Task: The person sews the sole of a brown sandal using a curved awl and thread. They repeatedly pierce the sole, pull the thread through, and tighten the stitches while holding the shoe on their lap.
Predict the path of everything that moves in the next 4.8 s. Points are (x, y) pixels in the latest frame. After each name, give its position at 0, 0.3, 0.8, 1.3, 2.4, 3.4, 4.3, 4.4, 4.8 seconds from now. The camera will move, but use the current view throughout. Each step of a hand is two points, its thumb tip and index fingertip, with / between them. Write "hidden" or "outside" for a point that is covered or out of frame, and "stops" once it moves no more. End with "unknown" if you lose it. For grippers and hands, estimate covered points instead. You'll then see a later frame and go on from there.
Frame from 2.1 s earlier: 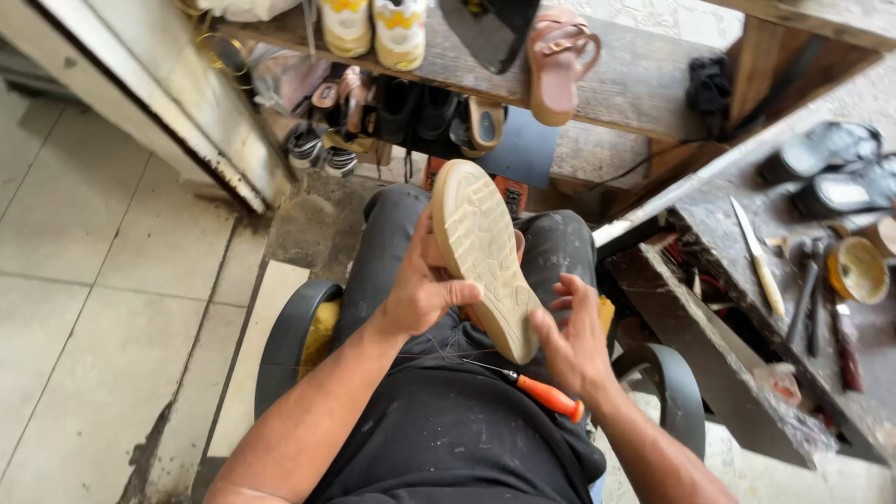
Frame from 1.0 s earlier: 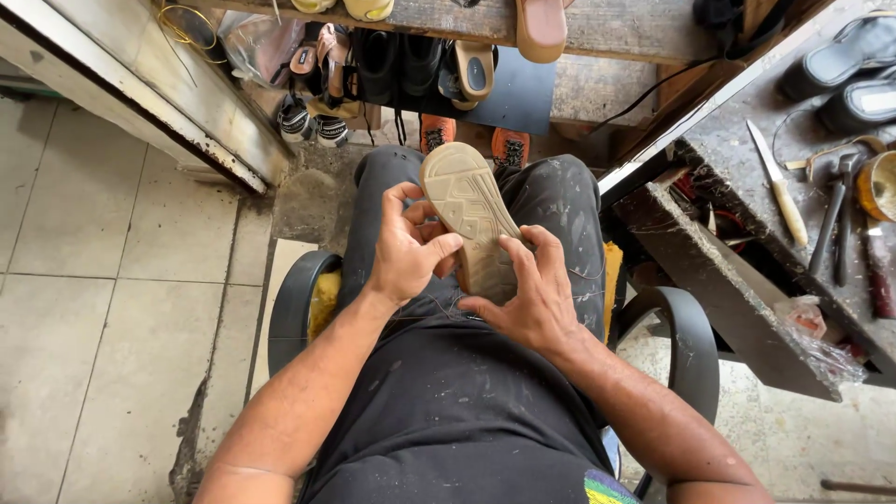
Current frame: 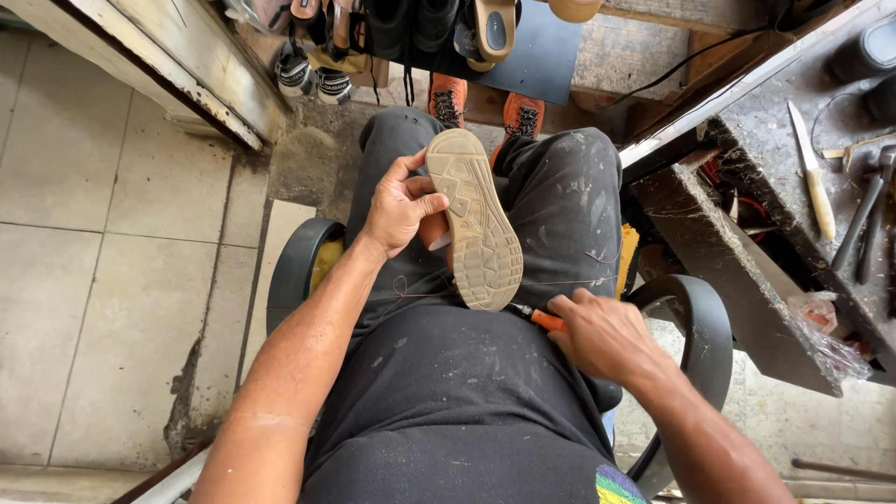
brown sandal with tan sole: (472, 220) (472, 220) (470, 208) (488, 186) (549, 181) (499, 182) stops
orange-handled awl: (540, 318) (557, 331) (625, 320) (604, 280) (606, 269) (536, 235) (530, 232) stops
left hand: (449, 200)/(432, 151) (450, 199)/(430, 152) (449, 187)/(429, 140) (492, 184)/(470, 120) (553, 213)/(553, 151) (497, 174)/(493, 126) (493, 162)/(492, 125) stops
right hand: (554, 334)/(555, 313) (568, 355)/(565, 338) (640, 351)/(633, 320) (608, 307)/(613, 263) (600, 294)/(612, 255) (538, 255)/(544, 219) (530, 254)/(536, 219) (530, 254)/(536, 219) (523, 257)/(531, 222)

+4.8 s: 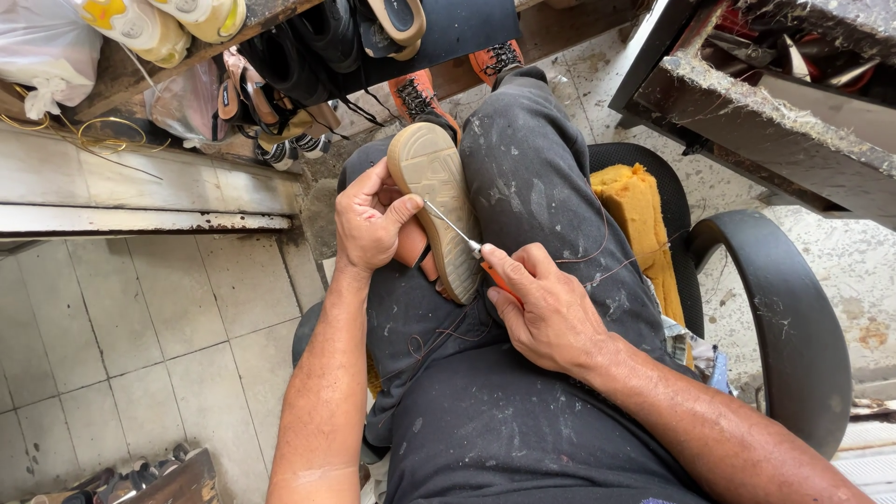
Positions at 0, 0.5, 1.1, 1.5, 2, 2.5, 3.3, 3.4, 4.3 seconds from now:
brown sandal with tan sole: (437, 211) (436, 211) (443, 212) (476, 221) (433, 218) stops
orange-handled awl: (484, 259) (485, 257) (513, 245) (615, 250) (460, 240) (476, 236) (459, 250) stops
left hand: (424, 197)/(404, 154) (424, 197)/(403, 154) (436, 228)/(411, 160) (469, 246)/(477, 183) (441, 214)/(404, 162) (431, 204)/(408, 158) (429, 213)/(405, 164) (428, 214)/(404, 165) (433, 208)/(409, 161)
right hand: (494, 291)/(485, 249) (494, 284)/(485, 242) (527, 274)/(508, 231) (625, 274)/(606, 232) (486, 280)/(461, 245) (491, 257)/(475, 222) (483, 276)/(453, 249) (483, 278)/(456, 247) (487, 281)/(463, 243)

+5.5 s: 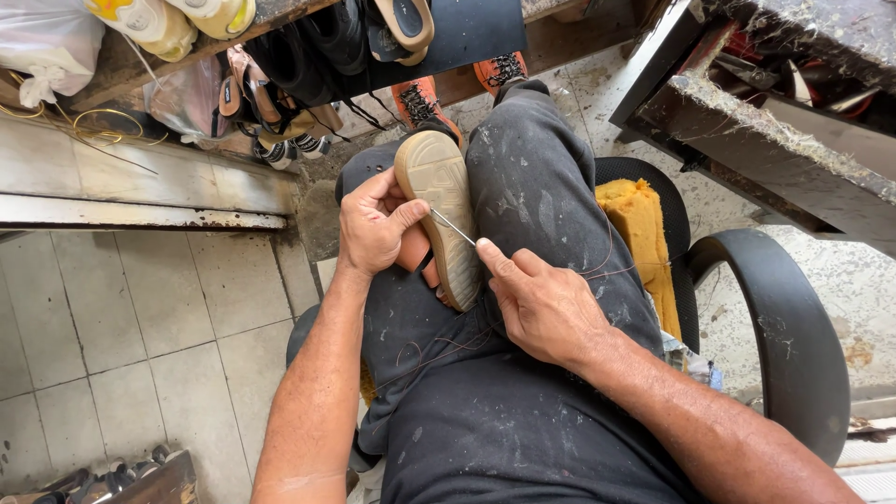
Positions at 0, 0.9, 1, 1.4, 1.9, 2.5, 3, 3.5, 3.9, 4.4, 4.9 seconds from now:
brown sandal with tan sole: (440, 220) (439, 221) (439, 221) (440, 221) (441, 220) (437, 221) (425, 228) stops
orange-handled awl: (475, 245) (477, 250) (478, 251) (480, 251) (476, 248) (476, 258) (454, 265) (466, 261) (445, 271) (443, 273) (455, 252)
left hand: (429, 203)/(413, 165) (435, 214)/(414, 167) (434, 213)/(413, 167) (436, 212)/(415, 167) (436, 214)/(415, 167) (432, 219)/(414, 167) (399, 194)/(399, 191) (398, 201)/(396, 197) (402, 201)/(398, 196) (403, 197)/(401, 193) (405, 197)/(404, 190)
right hand: (495, 281)/(476, 239) (497, 286)/(478, 244) (499, 287)/(481, 244) (499, 287)/(483, 246) (498, 286)/(476, 242) (505, 284)/(470, 257) (485, 285)/(448, 261) (474, 282)/(457, 243) (476, 291)/(439, 272) (476, 296)/(438, 273) (474, 290)/(463, 254)

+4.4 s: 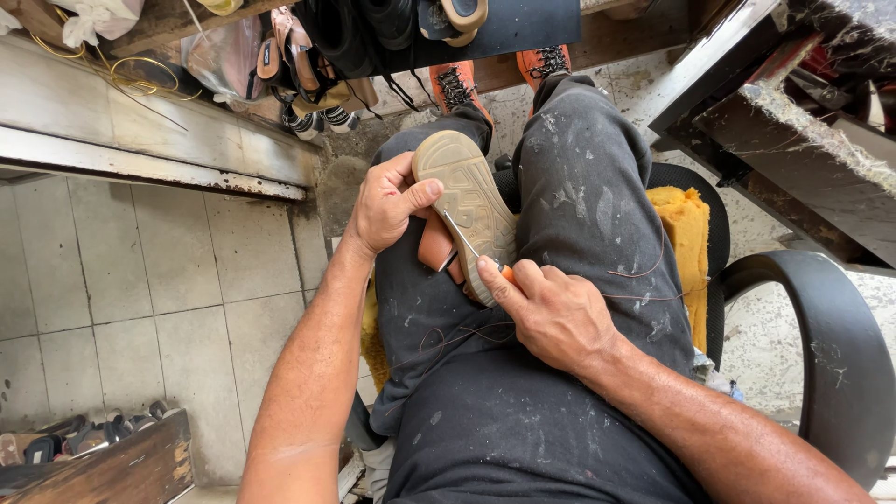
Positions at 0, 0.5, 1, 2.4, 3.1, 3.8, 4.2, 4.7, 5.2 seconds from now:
brown sandal with tan sole: (463, 216) (469, 216) (497, 223) (535, 225) (531, 222) (544, 229) stops
orange-handled awl: (484, 262) (498, 241) (580, 241) (569, 231) (565, 229) hidden hidden (594, 265) (572, 236)
left hand: (448, 180)/(444, 176) (450, 179)/(448, 173) (472, 248)/(490, 171) (489, 252)/(518, 159) (488, 249)/(511, 163) (513, 259)/(523, 159) (509, 261)/(517, 155) (488, 251)/(528, 155) (501, 248)/(524, 146)
right hand: (515, 288)/(480, 261) (513, 283)/(505, 245) (601, 270)/(575, 230) (594, 265)/(567, 228) (587, 253)/(564, 225) (569, 241)/(578, 242) (545, 241)/(575, 240) (606, 279)/(579, 240) (591, 264)/(565, 226)

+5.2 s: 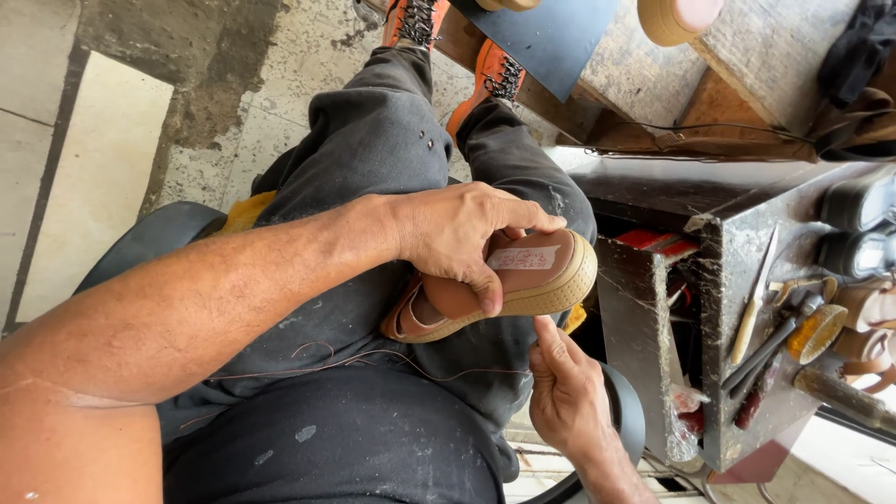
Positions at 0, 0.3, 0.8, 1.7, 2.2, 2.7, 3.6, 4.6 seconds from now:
brown sandal with tan sole: (497, 283) (496, 282) (497, 278) (516, 277) (516, 277) (516, 277) (516, 277) (515, 284)
orange-handled awl: (538, 322) hidden hidden (578, 372) (578, 372) (578, 372) (578, 372) (561, 327)
long brown thread: (385, 351) (385, 351) (385, 351) (418, 373) (291, 493) (318, 402) (458, 459) (500, 276)
left hand: (491, 316)/(559, 225) (492, 315)/(558, 228) (501, 321)/(557, 226) (252, 427)/(247, 420) outside unknown
right hand: (538, 354)/(540, 313) (536, 350)/(539, 310) (532, 340)/(535, 300) (553, 398)/(561, 381) outside (505, 489)/(502, 483) (467, 456)/(480, 453) (519, 311)/(542, 315)

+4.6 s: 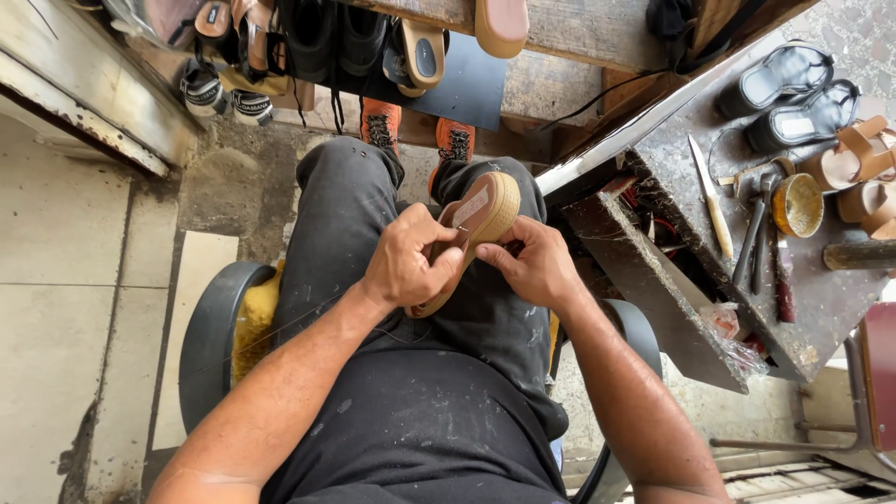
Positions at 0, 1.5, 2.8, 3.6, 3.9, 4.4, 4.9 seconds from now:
brown sandal with tan sole: (470, 231) (428, 224) (445, 220) (437, 219) (436, 220) (430, 222) (428, 222)
orange-handled awl: (512, 245) hidden (607, 223) (724, 371) (524, 369) (469, 258) (462, 246)
long brown thread: (459, 231) (471, 204) (523, 212) stops
left hand: (464, 251)/(456, 234) (326, 234)/(322, 228) (454, 226)/(449, 162) (445, 222)/(431, 159) (444, 207)/(443, 168) (437, 212)/(435, 175) (435, 213)/(434, 174)
right hand: (475, 242)/(498, 244) (773, 329)/(818, 312) (608, 229)/(604, 228) (694, 387)/(738, 359) (505, 391)/(511, 331) (466, 281)/(470, 245) (461, 276)/(463, 244)

